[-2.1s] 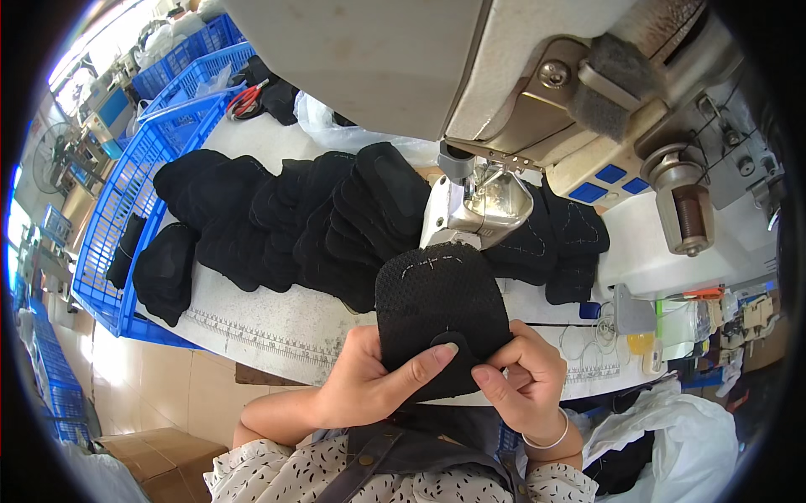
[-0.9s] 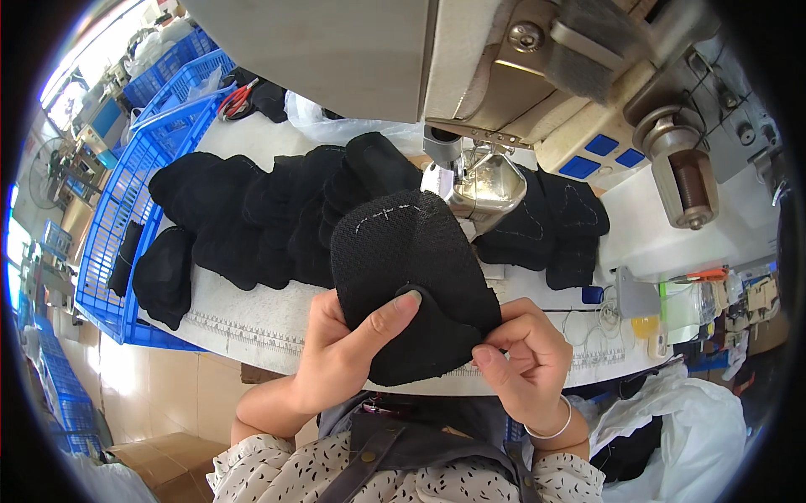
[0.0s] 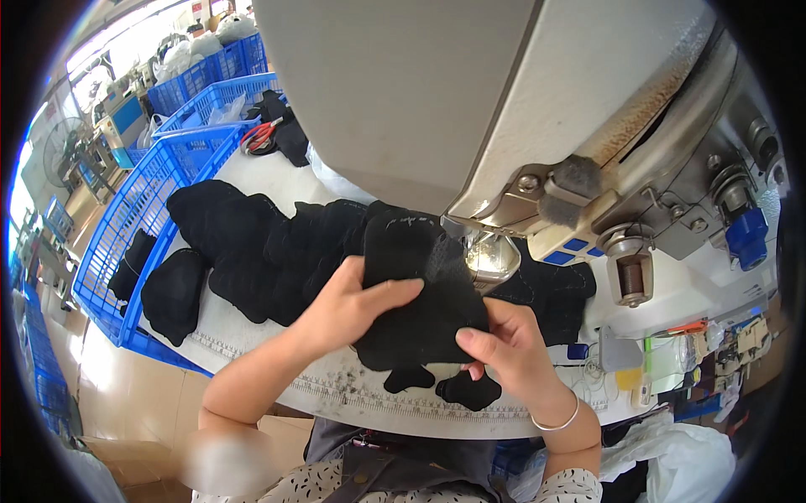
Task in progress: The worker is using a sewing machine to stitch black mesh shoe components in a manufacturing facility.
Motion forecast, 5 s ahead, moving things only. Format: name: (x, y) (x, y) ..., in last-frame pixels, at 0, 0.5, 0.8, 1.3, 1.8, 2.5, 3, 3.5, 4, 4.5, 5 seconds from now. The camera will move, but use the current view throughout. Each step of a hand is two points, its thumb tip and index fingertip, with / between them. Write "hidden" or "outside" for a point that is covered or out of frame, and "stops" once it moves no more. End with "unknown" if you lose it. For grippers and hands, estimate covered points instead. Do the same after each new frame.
black mesh shoe piece with overlay patch: (418, 292) (450, 279) (451, 277) (447, 271) (448, 272) (454, 268) (453, 267) (455, 267) (453, 261) (451, 256) (447, 257)
left hand: (418, 286)/(426, 281) (450, 240)/(452, 234) (446, 240)/(452, 227) (445, 233)/(455, 220) (444, 272)/(434, 274) (440, 274)/(434, 257) (435, 251)/(428, 258) unknown
right hand: (458, 335)/(449, 334) (480, 301)/(471, 306) (475, 302)/(466, 307) (477, 297)/(467, 306) (482, 291)/(470, 305) (486, 302)/(485, 280) (483, 306)/(480, 277) (479, 304)/(479, 276) (475, 304)/(479, 271) (483, 296)/(486, 266) (486, 295)/(485, 266)

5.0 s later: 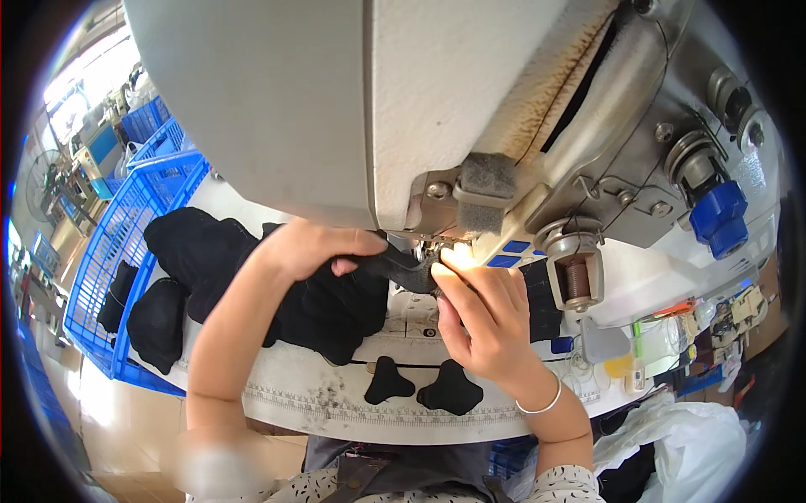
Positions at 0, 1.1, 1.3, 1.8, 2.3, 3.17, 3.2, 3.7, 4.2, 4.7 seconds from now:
black mesh shoe piece with overlay patch: (405, 267) (391, 268) (391, 269) (373, 280) (376, 285) (377, 281) (377, 281) (379, 260) (373, 256) (360, 260)
left hand: (379, 241)/(378, 239) (379, 264)/(377, 276) (379, 265)/(378, 274) (401, 301)/(407, 285) (392, 300)/(401, 290) (410, 299)/(409, 302) (409, 297)/(408, 301) (402, 261)/(405, 282) (402, 260)/(403, 276) (403, 260)/(407, 273)
right hand: (449, 301)/(444, 273) (453, 305)/(448, 276) (454, 302)/(449, 275) (456, 302)/(449, 275) (441, 331)/(435, 323) (454, 319)/(446, 305) (453, 318)/(446, 303) (446, 299)/(441, 285) (456, 291)/(450, 274) (459, 295)/(450, 269)

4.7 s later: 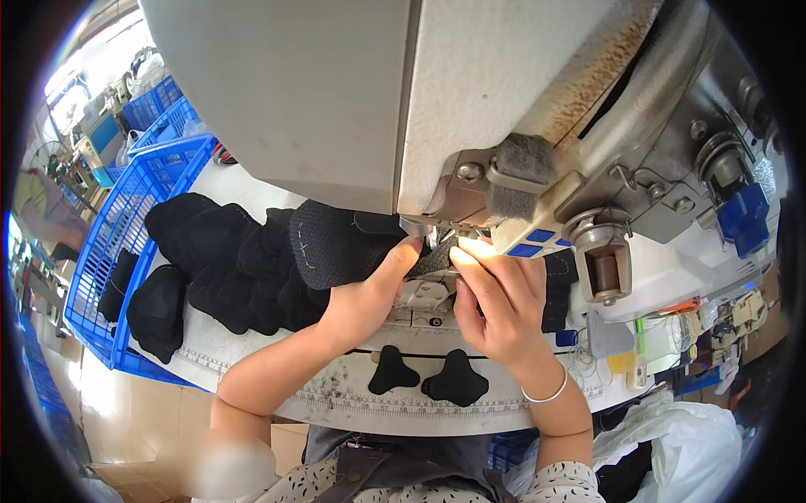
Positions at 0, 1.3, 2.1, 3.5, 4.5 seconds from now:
black mesh shoe piece with overlay patch: (368, 246) (393, 280) (415, 286) (424, 274) (437, 272)
left hand: (412, 247)/(416, 261) (396, 293)/(401, 272) (433, 306)/(435, 292) (429, 275)/(428, 285) (444, 251)/(443, 260)
right hand: (469, 284)/(461, 258) (473, 283)/(462, 259) (494, 286)/(471, 265) (485, 280)/(471, 256) (508, 258)/(507, 223)

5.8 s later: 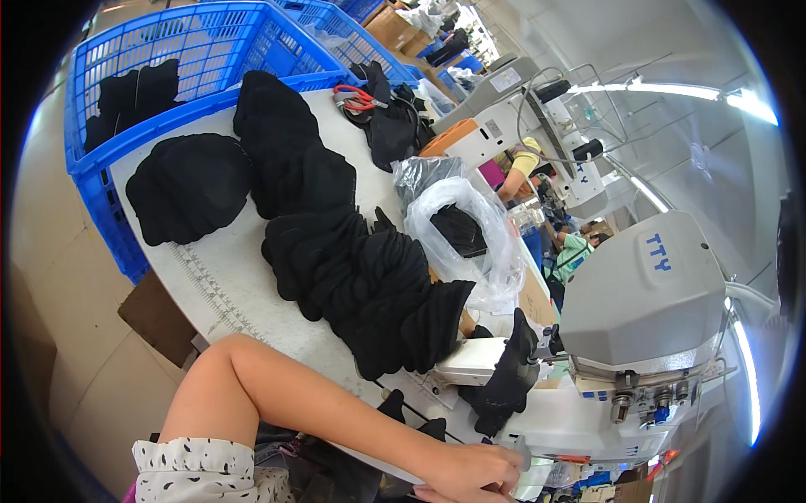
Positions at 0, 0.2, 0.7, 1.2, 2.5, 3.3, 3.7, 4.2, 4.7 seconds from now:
left hand: outside/(505, 492) outside/(512, 492) outside/(526, 489) outside/(533, 485) (504, 475)/(519, 465) (477, 464)/(484, 457) (488, 464)/(491, 453) (477, 470)/(502, 454) (461, 470)/(490, 452)
right hand: outside/(438, 493) outside outside outside (462, 497)/(459, 489) (416, 470)/(424, 454) (417, 469)/(421, 450) (420, 439)/(426, 431) (427, 429)/(445, 409)

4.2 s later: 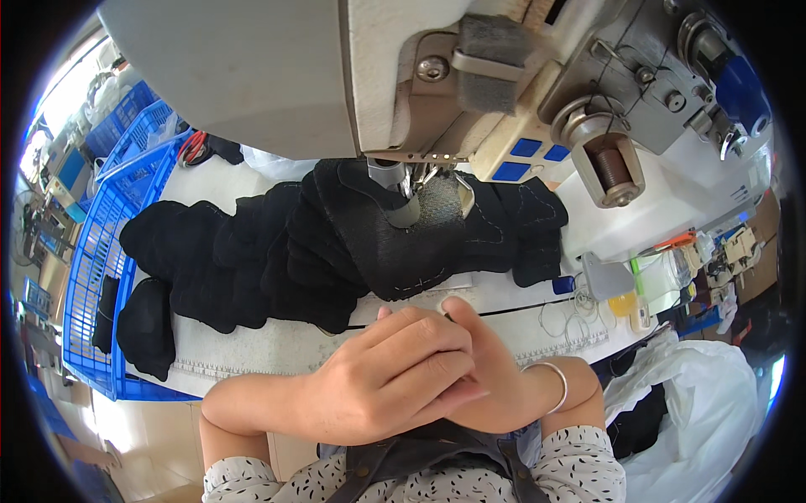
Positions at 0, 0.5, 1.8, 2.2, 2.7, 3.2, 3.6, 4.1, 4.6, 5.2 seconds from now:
black mesh shoe piece with overlay patch: (398, 226) (398, 226) (398, 226) (398, 226) (398, 226) (398, 226) (395, 244) (396, 237) (401, 231) (409, 225)
left hand: (469, 390)/(470, 360) (461, 390)/(470, 355) (479, 383)/(480, 352) (467, 371)/(473, 341) (476, 374)/(478, 343) (363, 214)/(353, 271) (396, 208)/(403, 222) (393, 208)/(400, 217) (390, 196)/(402, 210) (388, 197)/(390, 200)
right hand: (397, 373)/(404, 356) (414, 349)/(417, 314) (424, 344)/(426, 312) (415, 346)/(421, 313) (407, 349)/(414, 316) (459, 295)/(473, 278) (451, 252)/(442, 219) (449, 244)/(441, 207) (455, 234)/(452, 207) (457, 219)/(461, 204)

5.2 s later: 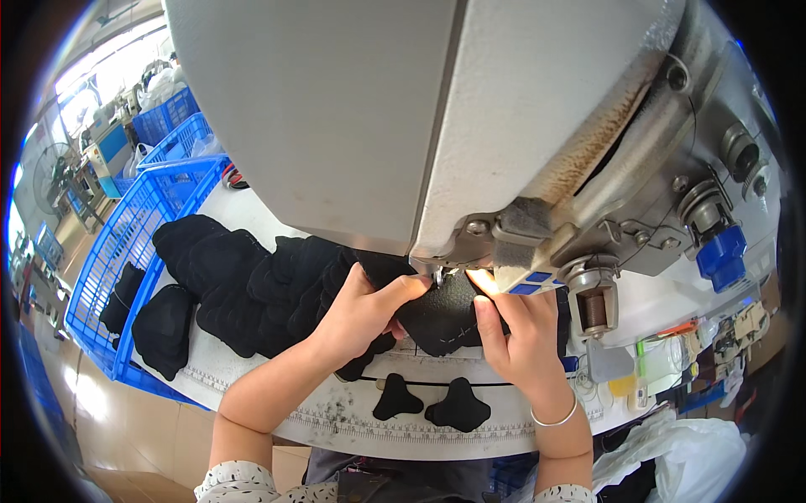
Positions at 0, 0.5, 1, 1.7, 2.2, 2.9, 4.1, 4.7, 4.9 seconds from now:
black mesh shoe piece with overlay patch: (435, 302) (426, 297) (429, 300) (415, 304) (414, 301) (415, 303) (414, 298) (411, 282) (230, 253)
left hand: (420, 274)/(421, 277) (419, 282)/(421, 292) (392, 274)/(407, 303) (404, 310)/(407, 307) (414, 301)/(422, 307) (414, 309)/(421, 322) (427, 299)/(414, 330) (396, 259)/(397, 267) (211, 252)/(201, 238)
right hand: (477, 302)/(483, 289) (466, 316)/(470, 298) (487, 295)/(478, 273) (479, 314)/(471, 291) (480, 315)/(470, 292) (469, 327)/(467, 303) (474, 315)/(467, 284) (485, 306)/(477, 274) (502, 298)/(496, 266)

